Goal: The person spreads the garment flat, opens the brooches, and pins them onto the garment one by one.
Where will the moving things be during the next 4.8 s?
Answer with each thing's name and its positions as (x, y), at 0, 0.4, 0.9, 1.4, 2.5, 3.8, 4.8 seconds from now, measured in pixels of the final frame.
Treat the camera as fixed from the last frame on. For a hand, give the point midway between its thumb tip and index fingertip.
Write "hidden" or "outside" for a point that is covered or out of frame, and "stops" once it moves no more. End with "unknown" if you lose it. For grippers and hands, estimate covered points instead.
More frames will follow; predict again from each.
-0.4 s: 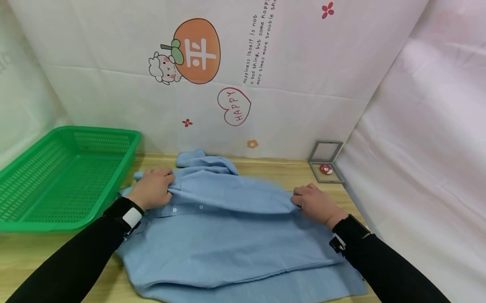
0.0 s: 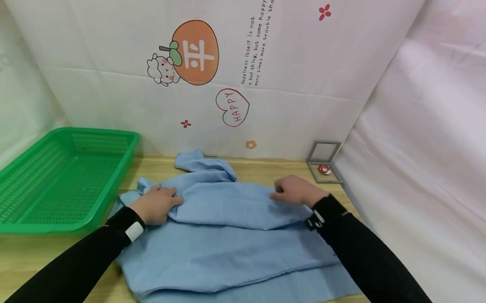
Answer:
left hand: (178, 205) (181, 206) (182, 205) (183, 206) (183, 207) (181, 190) (181, 173)
right hand: (278, 198) (227, 172) (228, 168) (259, 141) unknown

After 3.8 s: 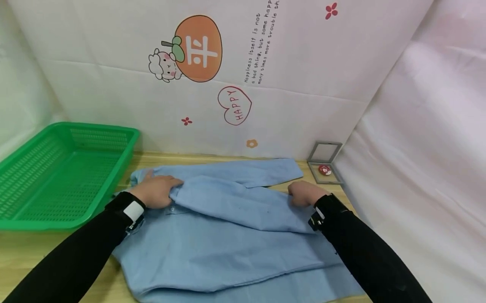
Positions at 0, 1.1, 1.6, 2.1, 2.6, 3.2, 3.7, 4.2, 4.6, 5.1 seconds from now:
left hand: (181, 189) (181, 172) (179, 174) (163, 175) (166, 169) (163, 211) (171, 207) (163, 207) (163, 213) (154, 229)
right hand: (296, 199) (300, 157) (285, 176) (293, 180) (293, 179) (309, 201) (312, 208) (317, 216) (335, 245) (345, 274)

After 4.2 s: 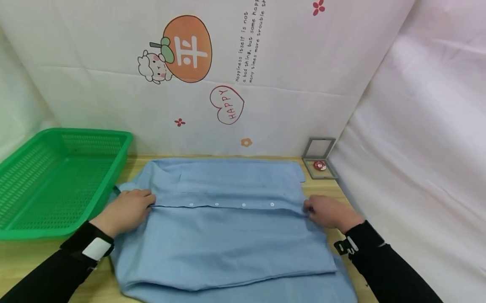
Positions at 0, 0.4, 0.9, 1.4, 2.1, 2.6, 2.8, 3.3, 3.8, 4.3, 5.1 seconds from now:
left hand: (158, 209) (158, 215) (149, 231) (133, 239) (164, 195) (176, 172) (176, 171) (175, 169) (176, 174) (178, 176) (176, 172)
right hand: (312, 211) (330, 239) (341, 268) unknown

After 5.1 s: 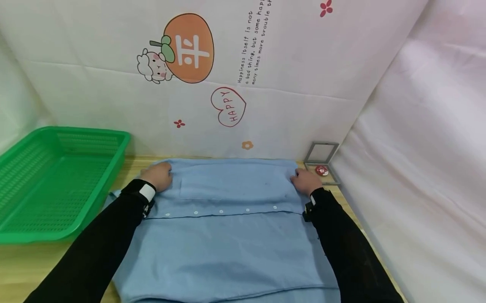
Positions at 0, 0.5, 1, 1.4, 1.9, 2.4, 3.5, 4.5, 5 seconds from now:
left hand: (174, 174) (178, 170) (178, 169) (175, 166) (179, 168) (179, 169) (188, 197) (187, 196) unknown
right hand: (299, 173) (289, 167) (284, 174) (294, 175) (299, 175) (294, 171) (304, 211) (318, 195) (321, 193)

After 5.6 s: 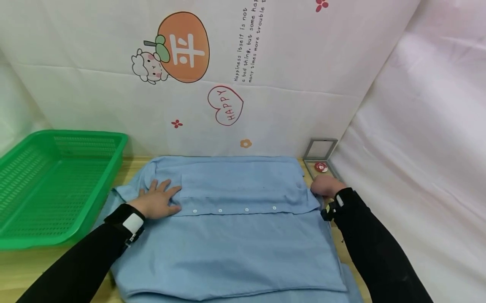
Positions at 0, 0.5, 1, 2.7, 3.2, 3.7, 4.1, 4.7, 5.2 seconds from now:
right hand: (319, 189) (311, 177) (315, 178) (304, 177) (304, 178) (304, 178) (304, 178) (272, 218) (301, 245)

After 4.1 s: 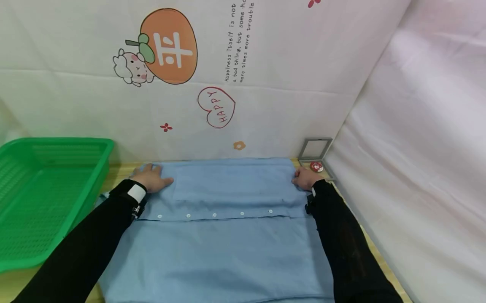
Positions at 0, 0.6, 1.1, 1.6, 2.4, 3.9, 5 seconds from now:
light blue button-up shirt: (219, 235) (218, 235) (221, 237) (220, 241) (219, 244) (221, 248) (223, 246)
left hand: (170, 172) (153, 242) (143, 270) outside outside outside (153, 222)
right hand: (300, 179) (267, 224) (299, 252) (319, 294) outside outside (310, 239)

